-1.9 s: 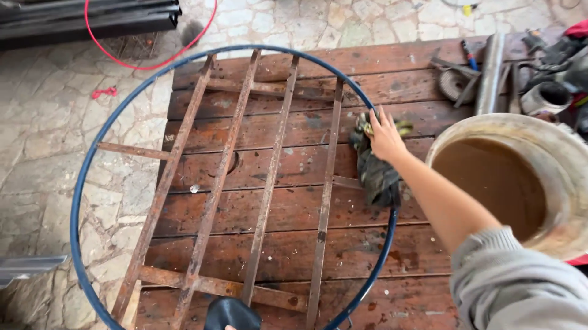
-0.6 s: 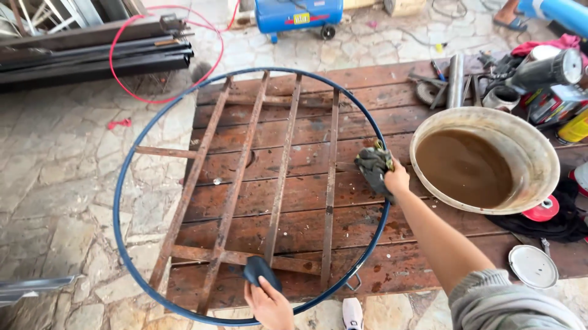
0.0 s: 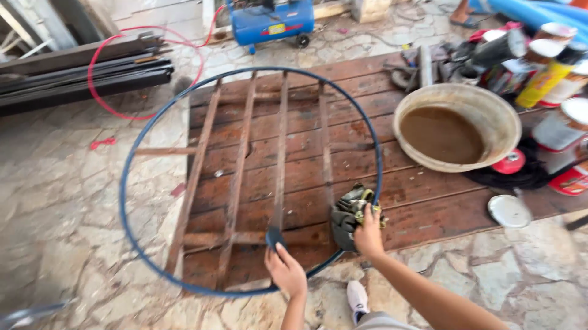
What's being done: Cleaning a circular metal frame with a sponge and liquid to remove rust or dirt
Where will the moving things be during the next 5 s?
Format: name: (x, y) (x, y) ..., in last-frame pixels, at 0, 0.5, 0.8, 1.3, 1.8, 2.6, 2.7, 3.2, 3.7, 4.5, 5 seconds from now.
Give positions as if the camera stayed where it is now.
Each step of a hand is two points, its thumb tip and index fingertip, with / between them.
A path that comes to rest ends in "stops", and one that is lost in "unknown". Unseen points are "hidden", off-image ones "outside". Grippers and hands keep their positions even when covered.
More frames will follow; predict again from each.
dark green and yellow rag: (354, 216) (420, 245) (408, 207) (403, 198) stops
black abrasive pad: (276, 240) (295, 258) (317, 254) (401, 193) (469, 109) (427, 133) (425, 131) (421, 131) stops
left hand: (278, 248)/(275, 245) (273, 258)/(287, 247) (295, 253)/(309, 239) (387, 214)/(380, 197) (426, 229)/(409, 192) (420, 224)/(402, 197) (419, 225)/(402, 196) (420, 223)/(401, 196) (419, 221)/(400, 196) stops
right hand: (362, 228)/(368, 203) (444, 236)/(446, 209) (389, 219)/(387, 200) (438, 197)/(433, 192) (474, 130)/(468, 129) (440, 146)/(436, 145) (439, 144)/(435, 144) (436, 139)/(434, 141) (436, 147)/(432, 148) (433, 146)/(430, 146) (428, 139)/(419, 135)

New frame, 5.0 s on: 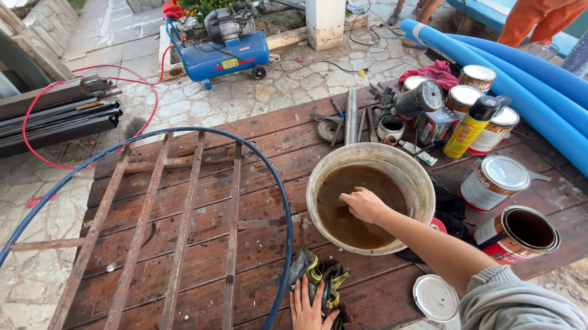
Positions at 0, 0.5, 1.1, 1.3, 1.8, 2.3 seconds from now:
black abrasive pad: (342, 199) (342, 194) (358, 176) (367, 157) (368, 174) (368, 184)
right hand: (352, 205)/(343, 199) (354, 207)/(346, 203) (372, 164)/(359, 158) (377, 148)/(367, 142) (381, 162)/(370, 155) (377, 176)/(372, 168)

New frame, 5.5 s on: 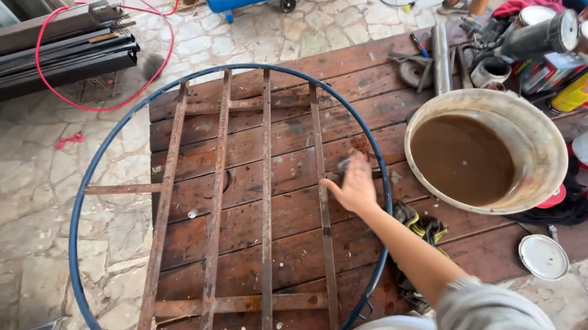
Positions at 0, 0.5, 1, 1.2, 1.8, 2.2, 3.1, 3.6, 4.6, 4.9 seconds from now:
black abrasive pad: (350, 170) (351, 177) (345, 175) (349, 180) (353, 167) (327, 178) (331, 173) (333, 184) (359, 175) (356, 179)
right hand: (322, 183)/(352, 158) (320, 205)/(351, 171) (316, 189)/(344, 159) (332, 201)/(345, 172) (334, 182)/(350, 159) (313, 196)/(321, 170) (318, 186)/(331, 160) (323, 202)/(331, 173) (341, 184)/(362, 163) (339, 193)/(356, 170)

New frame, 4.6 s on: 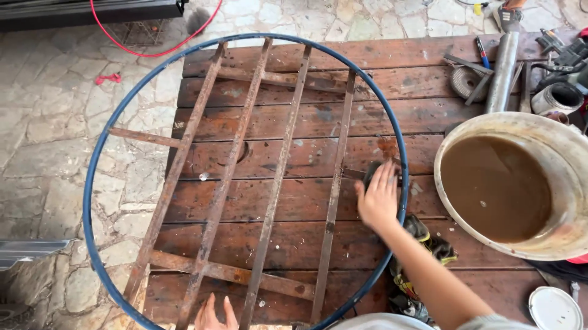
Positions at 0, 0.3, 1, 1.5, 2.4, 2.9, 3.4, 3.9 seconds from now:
black abrasive pad: (378, 176) (373, 179) (382, 181) (355, 174) (369, 166) (369, 187) (352, 165) (317, 220)
right hand: (356, 181)/(383, 164) (352, 190)/(375, 170) (359, 188)/(387, 170) (332, 184)/(355, 165) (349, 171)/(376, 154) (348, 198)/(369, 176) (333, 171)/(357, 154) (305, 234)/(314, 202)

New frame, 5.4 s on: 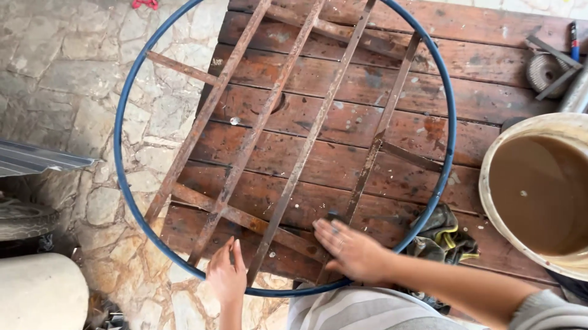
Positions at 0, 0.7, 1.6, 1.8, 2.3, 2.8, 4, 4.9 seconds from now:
black abrasive pad: (333, 229) (334, 230) (369, 158) (335, 216) (369, 158) (351, 239) (356, 216) (349, 243)
right hand: (323, 266)/(315, 232) (325, 268)/(315, 233) (348, 178)/(361, 147) (331, 251)/(323, 212) (353, 182)/(361, 150) (358, 274)/(338, 242) (360, 242)/(344, 215) (373, 276)/(349, 263)

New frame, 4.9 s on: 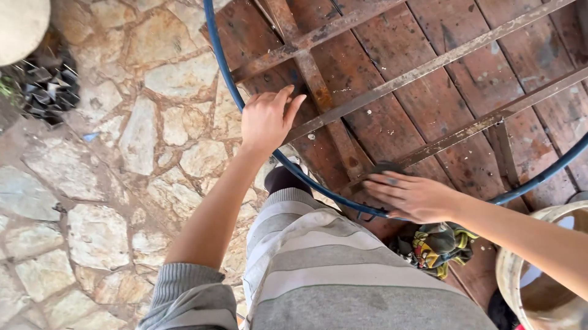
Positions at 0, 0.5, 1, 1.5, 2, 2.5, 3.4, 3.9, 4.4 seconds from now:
black abrasive pad: (386, 178) (373, 181) (360, 180) (419, 169) (403, 167) (428, 159) (401, 173) (498, 124) (400, 175)
right hand: (386, 218)/(370, 193) (373, 223)/(358, 196) (358, 223)/(342, 193) (411, 186)/(410, 159) (392, 189)/(391, 166) (408, 179)/(414, 146) (381, 211)/(379, 177) (465, 143)/(485, 112) (381, 214)/(378, 181)

